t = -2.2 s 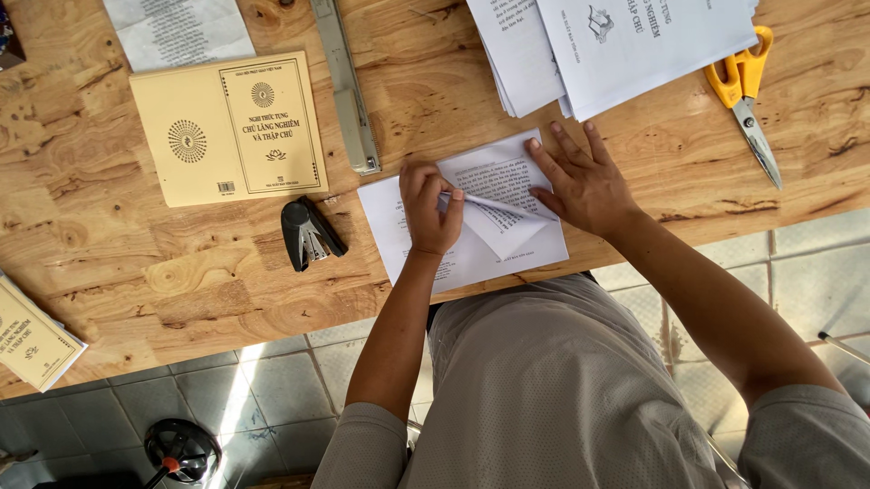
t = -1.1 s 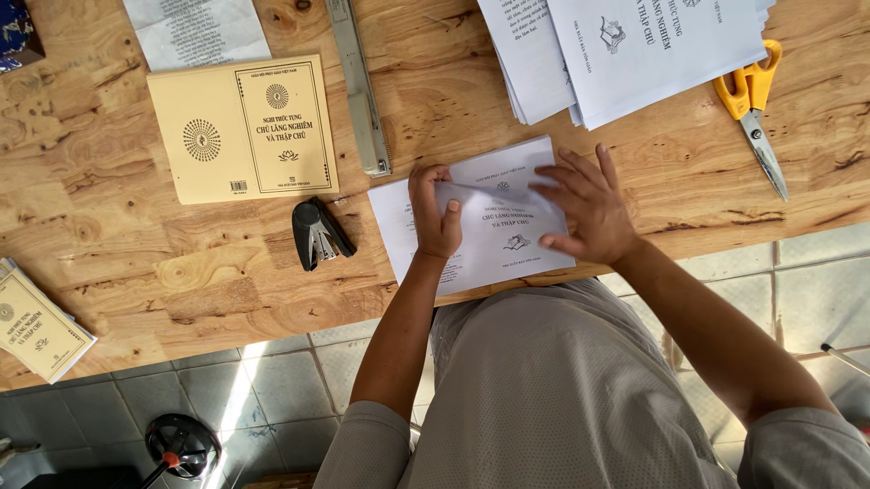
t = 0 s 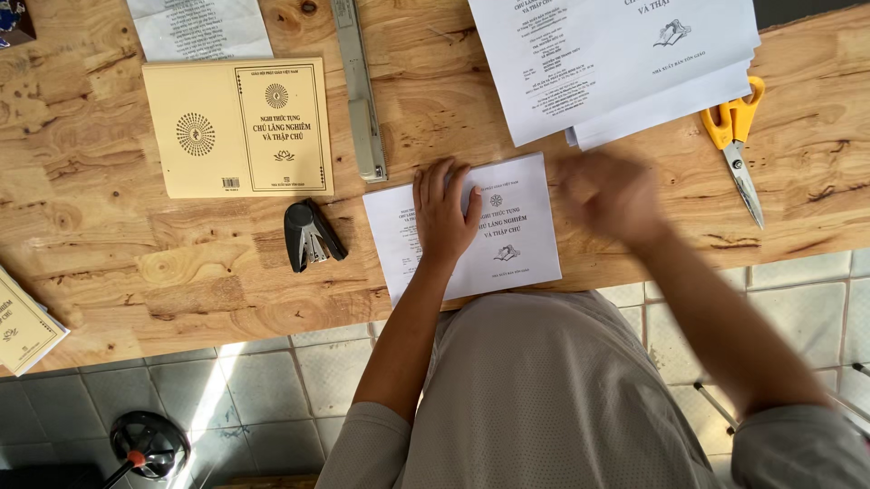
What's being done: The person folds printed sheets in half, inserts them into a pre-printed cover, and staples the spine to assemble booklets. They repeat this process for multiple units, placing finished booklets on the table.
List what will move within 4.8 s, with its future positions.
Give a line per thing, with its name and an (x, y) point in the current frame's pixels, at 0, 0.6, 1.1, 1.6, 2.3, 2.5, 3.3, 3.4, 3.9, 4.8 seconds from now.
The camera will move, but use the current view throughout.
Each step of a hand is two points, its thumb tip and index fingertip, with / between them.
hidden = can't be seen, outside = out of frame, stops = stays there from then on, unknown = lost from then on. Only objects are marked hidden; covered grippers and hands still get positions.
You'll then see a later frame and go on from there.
left hand: (475, 188)/(466, 168) (457, 204)/(453, 203) (457, 199)/(455, 201) (458, 203)/(456, 203) (465, 198)/(461, 195) (470, 196)/(462, 193) (470, 202)/(462, 185) (468, 204)/(460, 175) (465, 206)/(464, 173) (464, 201)/(460, 209)
right hand: (570, 160)/(579, 162) (569, 195)/(567, 169) (538, 215)/(558, 150) (535, 210)/(550, 150) (545, 208)/(561, 154) (539, 211)/(543, 167) (530, 201)/(522, 202) (532, 188)/(526, 203) (530, 177)/(529, 201) (530, 219)/(544, 164)

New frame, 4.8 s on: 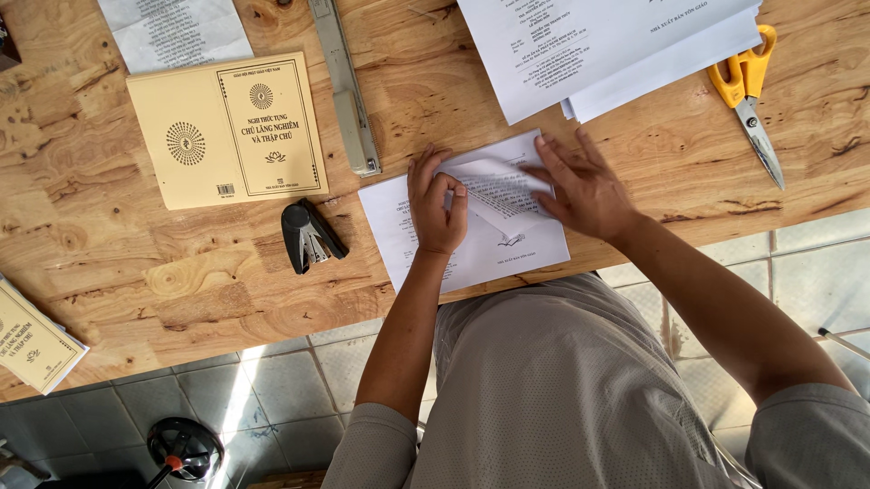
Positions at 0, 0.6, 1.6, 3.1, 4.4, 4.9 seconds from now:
set of white printed sheets: (466, 217) (465, 219) (467, 221) outside stops
left hand: (461, 183)/(458, 192) (461, 187)/(454, 193) (445, 191)/(448, 179) (571, 322)/(569, 313) outside outside
right hand: (531, 197)/(541, 137) (537, 197)/(558, 128) (519, 221)/(516, 187) outside outside outside

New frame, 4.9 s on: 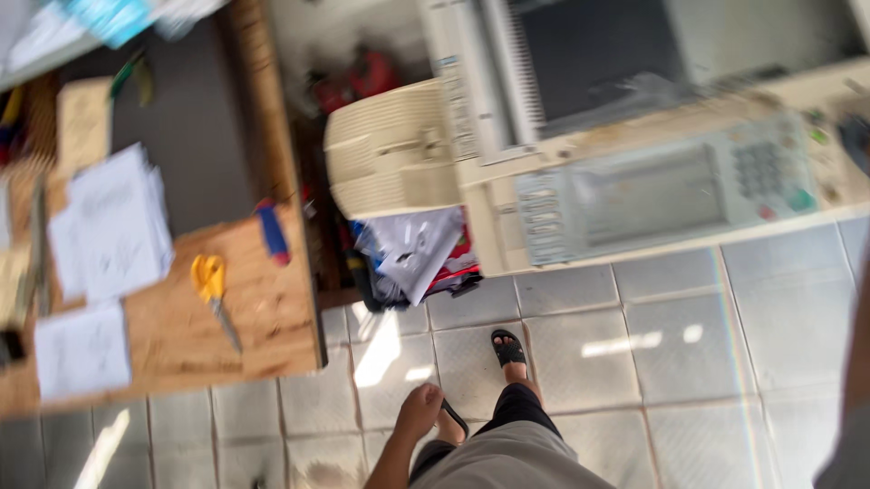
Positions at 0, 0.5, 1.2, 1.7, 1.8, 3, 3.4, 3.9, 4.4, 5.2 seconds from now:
set of white printed sheets: (82, 350) (82, 350) (82, 350) (82, 350) (82, 350) (82, 350) (84, 363) (79, 360) (75, 365) (97, 366)
left hand: (449, 377)/(445, 379) (399, 379)/(403, 372) outside/(40, 443) outside outside (118, 330)/(113, 311) (105, 339)/(109, 325) (90, 344)/(96, 338) (80, 345)/(93, 349) (81, 346)/(98, 336)

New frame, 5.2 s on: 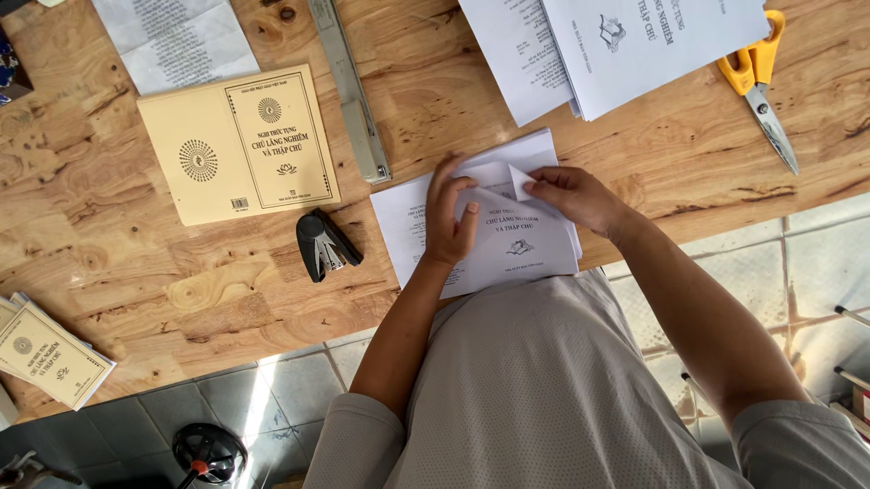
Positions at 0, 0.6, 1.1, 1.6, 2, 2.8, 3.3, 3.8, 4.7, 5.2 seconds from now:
set of white printed sheets: (478, 227) (475, 226) (609, 54) (522, 46) stops
set of white printed sheets: hidden hidden (476, 223) (476, 223) (476, 223) (475, 219) (475, 218) (516, 147) (648, 2) (648, 2)
left hand: (475, 197)/(474, 183) (454, 195)/(462, 181) (401, 202)/(408, 192) (474, 187)/(458, 159) (480, 184)/(461, 159) (472, 187)/(462, 174) (462, 195)/(457, 188) (392, 210)/(380, 179) (474, 178)/(461, 151) (475, 177)/(460, 149)
right hand: (530, 180)/(522, 184) (527, 228)/(527, 208) (696, 6)/outside unknown

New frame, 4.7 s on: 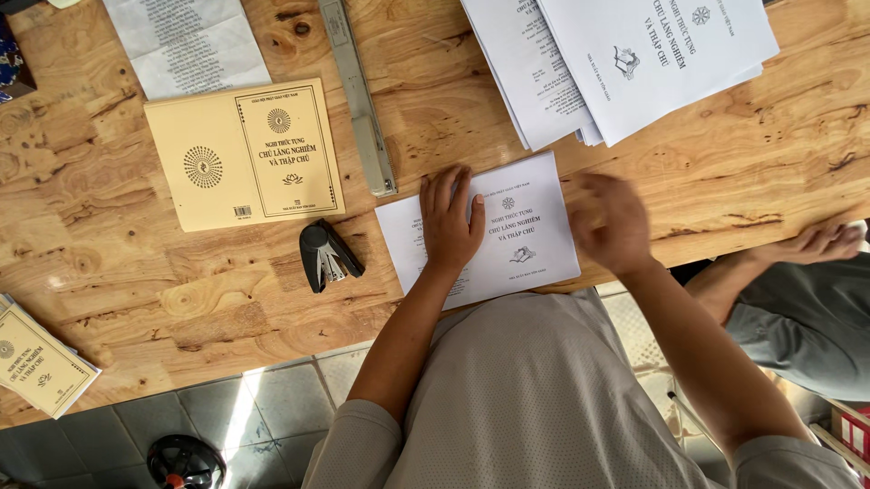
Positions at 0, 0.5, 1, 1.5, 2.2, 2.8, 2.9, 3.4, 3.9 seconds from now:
left hand: (479, 196)/(468, 170) (480, 195)/(466, 168) (463, 204)/(461, 210) (469, 205)/(462, 209) (480, 207)/(465, 209) (481, 210)/(466, 210) (480, 210)/(466, 216) (482, 212)/(465, 212) (483, 212)/(469, 221)
right hand: (584, 193)/(591, 164) (541, 202)/(548, 147) (547, 206)/(563, 147) (551, 218)/(567, 151) (547, 210)/(570, 137) (559, 206)/(571, 150) (561, 208)/(566, 153) (561, 203)/(567, 147) (546, 219)/(565, 156)

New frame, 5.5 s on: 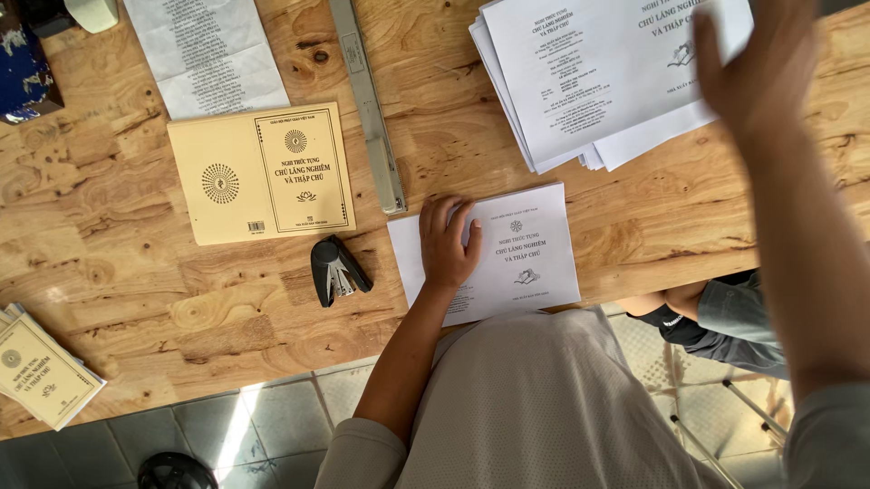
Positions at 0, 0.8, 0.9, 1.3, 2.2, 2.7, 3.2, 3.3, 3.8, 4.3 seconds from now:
set of white printed sheets: (618, 65) (546, 108) stops
set of white printed sheets: (484, 254) (483, 256) (483, 255) (483, 258) (485, 260) (682, 68) (648, 82) stops
left hand: (476, 221)/(471, 202) (466, 232)/(461, 231) (461, 232)/(459, 234) (472, 230)/(465, 229) (462, 232)/(458, 215) (469, 237)/(460, 216) (485, 223)/(474, 202) (484, 224)/(474, 204) (479, 227)/(473, 214) (471, 232)/(472, 238)
right hand: (674, 51)/(683, 30) (559, 231)/(563, 192) (556, 236)/(557, 200) (531, 270)/(526, 237) (556, 267)/(553, 252) (730, 87)/(720, 98) (686, 167)/(710, 152) (624, 202)/(632, 186) (615, 208)/(610, 195) (544, 237)/(557, 185)

